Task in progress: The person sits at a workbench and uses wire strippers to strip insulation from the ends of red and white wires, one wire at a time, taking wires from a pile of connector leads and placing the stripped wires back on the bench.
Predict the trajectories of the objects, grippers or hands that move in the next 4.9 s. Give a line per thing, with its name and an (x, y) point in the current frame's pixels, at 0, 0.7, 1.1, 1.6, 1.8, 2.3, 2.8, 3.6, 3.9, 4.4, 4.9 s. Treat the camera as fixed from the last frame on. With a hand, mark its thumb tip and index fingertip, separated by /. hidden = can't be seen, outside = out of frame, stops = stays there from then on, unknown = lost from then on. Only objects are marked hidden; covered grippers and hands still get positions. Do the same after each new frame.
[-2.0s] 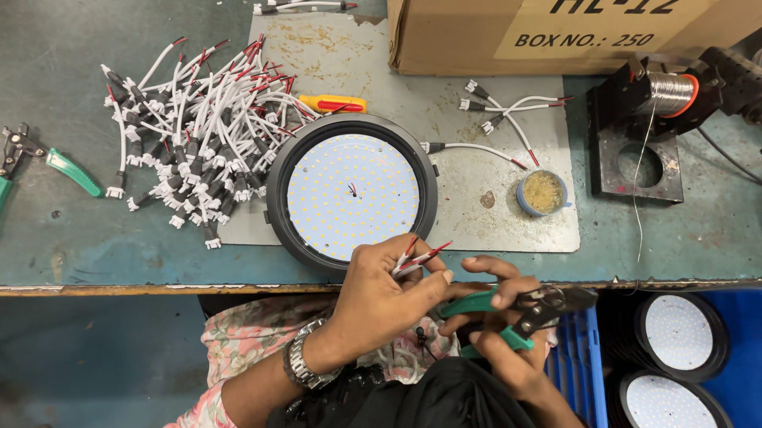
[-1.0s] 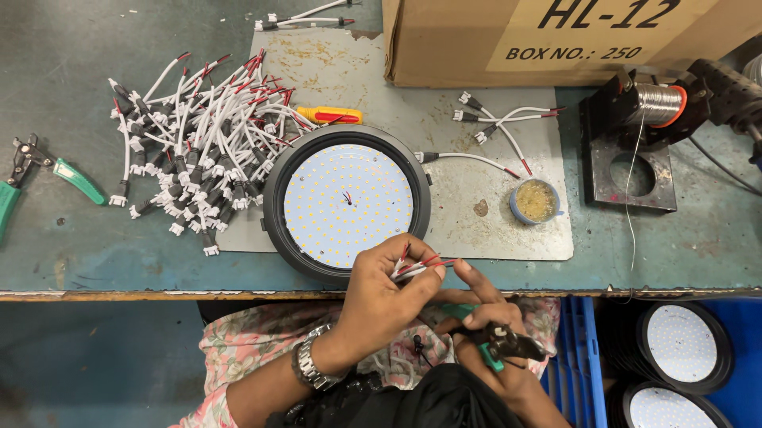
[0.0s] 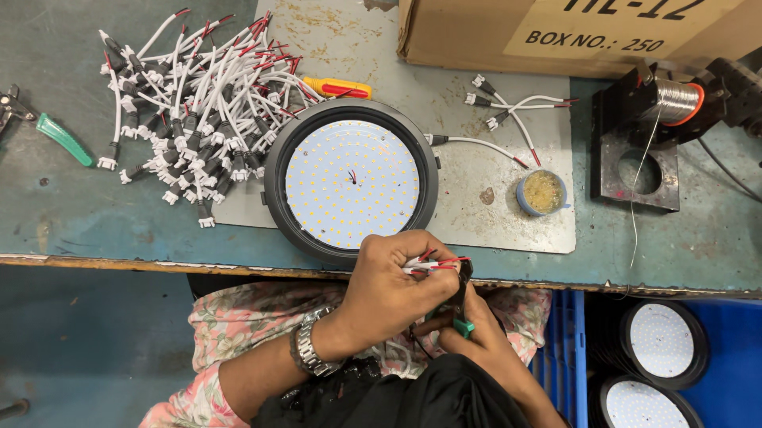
left hand: (450, 273)/(449, 271) (450, 274)/(451, 276) (453, 270)/(459, 275) (453, 263)/(453, 256) (458, 268)/(454, 259) (461, 282)/(452, 267) (460, 282)/(455, 266) (459, 276)/(460, 268) (452, 262)/(456, 258) (458, 272)/(459, 270) (457, 268)/(458, 264)
right hand: (445, 335)/(438, 269) (439, 327)/(433, 275) (441, 342)/(431, 312) (454, 342)/(439, 297) (452, 342)/(437, 286) (449, 333)/(442, 283) (448, 328)/(438, 280) (448, 337)/(438, 295) (452, 346)/(438, 306) (464, 346)/(447, 294) (455, 342)/(443, 291)

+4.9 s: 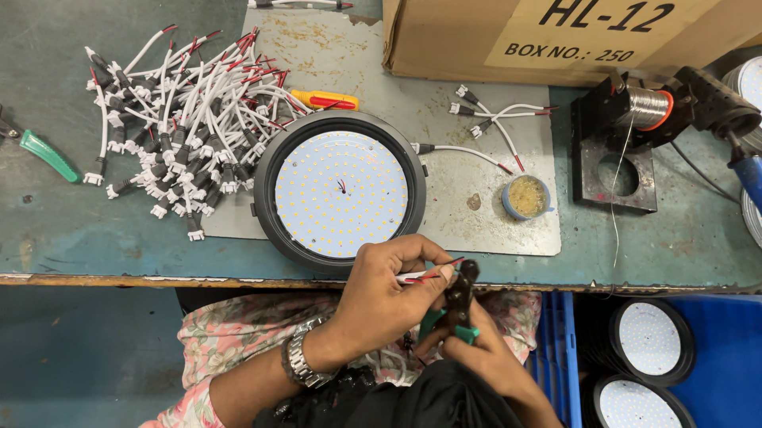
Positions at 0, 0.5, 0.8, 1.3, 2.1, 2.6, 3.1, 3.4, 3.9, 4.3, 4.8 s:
green-handled wire stripper: (458, 304) (458, 308) (457, 307) (453, 304) (454, 310) (450, 305) (453, 307) (453, 306) (454, 306) (453, 315) (475, 307)
bunch of white connector wires: (413, 277) (415, 278) (416, 277) (415, 278) (408, 282) (413, 281) (416, 285) (415, 280) (411, 275) (411, 274) (428, 256)
left hand: (449, 273)/(449, 270) (450, 278)/(449, 274) (447, 276)/(449, 270) (445, 277)/(447, 271) (447, 279)/(455, 278) (447, 272)/(446, 262) (449, 278)/(445, 271) (445, 283)/(441, 276) (439, 282)/(436, 281) (447, 282)/(452, 292) (440, 261)/(441, 266)
right hand: (448, 347)/(435, 297) (444, 350)/(428, 297) (441, 347)/(429, 287) (438, 331)/(440, 264) (440, 354)/(426, 313) (446, 352)/(428, 297) (445, 345)/(435, 279) (439, 330)/(433, 278) (447, 325)/(449, 301) (441, 353)/(427, 313) (464, 357)/(450, 309)

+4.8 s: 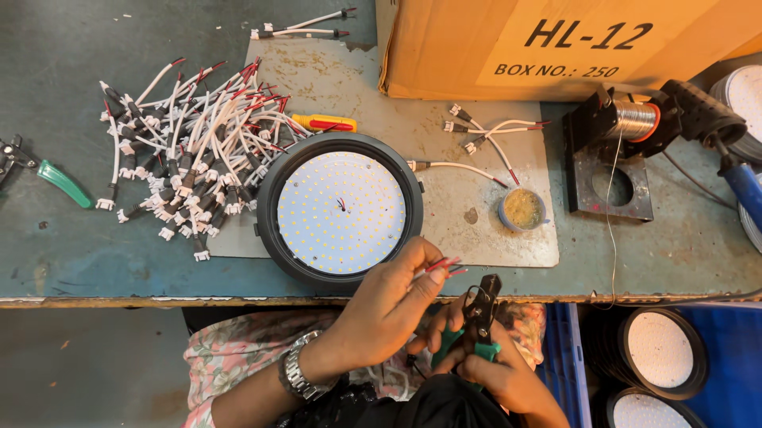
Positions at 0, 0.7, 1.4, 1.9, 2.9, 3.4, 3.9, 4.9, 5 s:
green-handled wire stripper: (477, 321) (473, 319) (463, 327) (459, 321) stops
bunch of white connector wires: (429, 271) (420, 286) (419, 292) (418, 291) (412, 293) (407, 280) (412, 297) stops
left hand: (440, 275)/(442, 280) (456, 290)/(457, 290) (454, 295)/(450, 290) (450, 292)/(449, 286) (446, 292)/(445, 293) (437, 283)/(440, 279) (442, 290)/(440, 280) stops
right hand: (468, 372)/(453, 324) (458, 358)/(451, 314) (448, 369)/(440, 299) (446, 352)/(438, 287) (440, 357)/(430, 297) (445, 370)/(424, 320) (443, 365)/(424, 302) (436, 346)/(430, 282) (439, 347)/(430, 283)

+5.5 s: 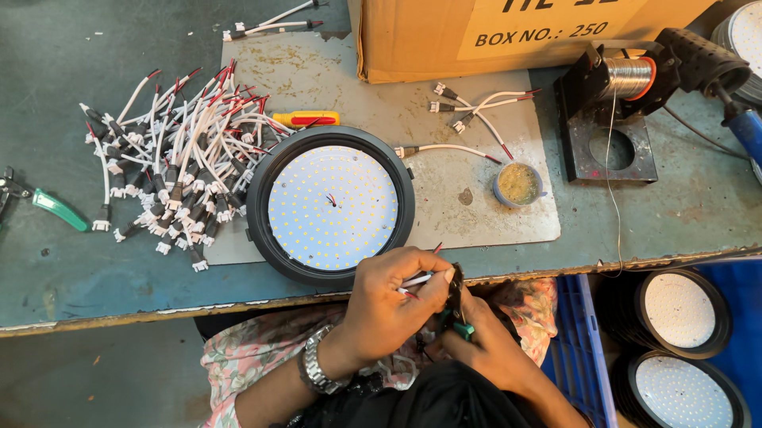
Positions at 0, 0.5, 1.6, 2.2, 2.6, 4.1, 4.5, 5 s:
green-handled wire stripper: (455, 307) (468, 297) (461, 301) (459, 306) (462, 306) (460, 299) stops
bunch of white connector wires: (414, 282) (408, 257) (407, 269) (413, 276) (416, 277) (410, 268) (418, 275) (409, 267)
left hand: (446, 277)/(447, 270) (426, 257)/(431, 244) (440, 272)/(440, 274) (447, 274)/(438, 278) (448, 275)/(443, 272) (443, 266)/(450, 259) (450, 272)/(447, 263) (444, 264)/(445, 270)
right hand: (448, 341)/(433, 280) (465, 347)/(447, 306) (456, 344)/(439, 297) (450, 348)/(430, 284) (451, 340)/(446, 266) (458, 349)/(436, 306) (457, 346)/(435, 301) (458, 349)/(433, 295)

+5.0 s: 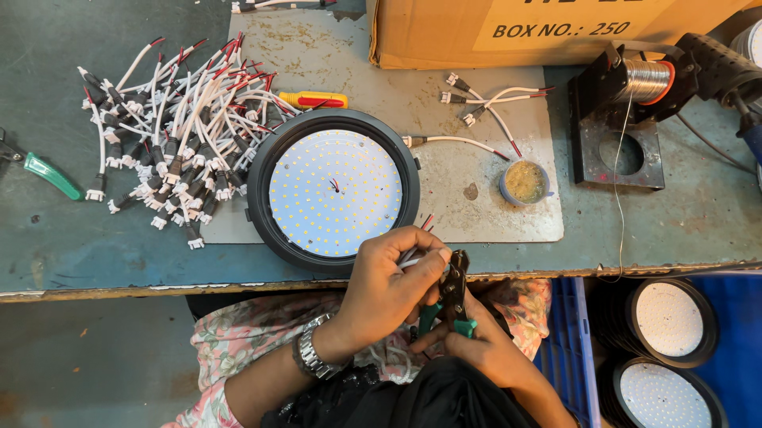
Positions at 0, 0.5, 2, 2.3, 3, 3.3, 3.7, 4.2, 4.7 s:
green-handled wire stripper: (454, 297) (455, 293) (452, 301) (456, 317) (455, 314) (486, 322) (484, 313) (511, 316) (582, 271)
bunch of white connector wires: (408, 259) (414, 262) (407, 265) (402, 275) hidden hidden hidden hidden hidden
bunch of white connector wires: (483, 108) (483, 108) (483, 108) (483, 108) (483, 108) (483, 108) (470, 118) (476, 69) (470, 273)
left hand: (444, 258)/(445, 264) (445, 260)/(440, 256) (440, 265)/(447, 271) (433, 276)/(444, 284) (404, 127)/(406, 68) (480, 157)/(506, 84) (442, 128)/(449, 118) (483, 79)/(479, 78) (473, 277)/(475, 300)
right hand: (451, 345)/(429, 289) (447, 342)/(430, 268) (444, 347)/(430, 306) (440, 363)/(425, 322) (439, 358)/(423, 321) (458, 359)/(440, 322) (465, 360)/(444, 320) (488, 360)/(474, 311) (540, 299)/(562, 256)

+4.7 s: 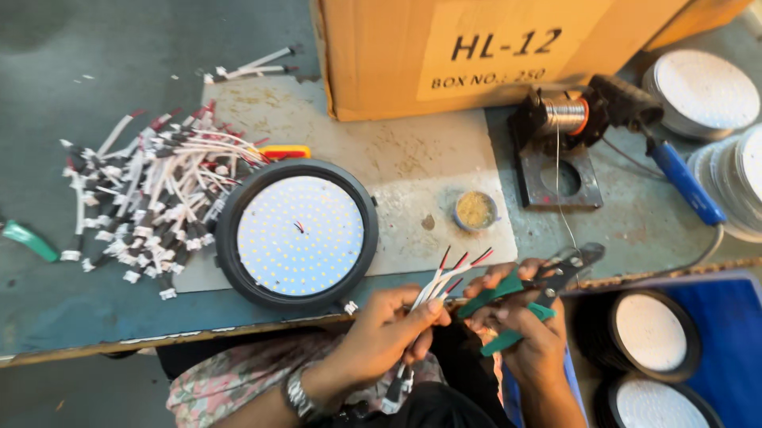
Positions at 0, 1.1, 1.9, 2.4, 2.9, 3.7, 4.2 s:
green-handled wire stripper: (538, 287) (501, 291) (479, 293) (473, 293) (468, 300) (435, 318) (431, 324)
bunch of white connector wires: (429, 297) (416, 302) (416, 304) (405, 308) (394, 297) (368, 288) (370, 290)
left hand: (436, 301)/(443, 325) (421, 304)/(438, 308) (421, 311)/(433, 327) (421, 303)/(433, 316) (420, 300)/(423, 303) (407, 297)/(407, 304) (402, 295)/(404, 296)
right hand: (504, 318)/(518, 274) (468, 320)/(477, 283) (458, 319)/(459, 244) (459, 324)/(436, 258) (455, 339)/(435, 286) (435, 363)/(408, 317) (424, 365)/(403, 316)

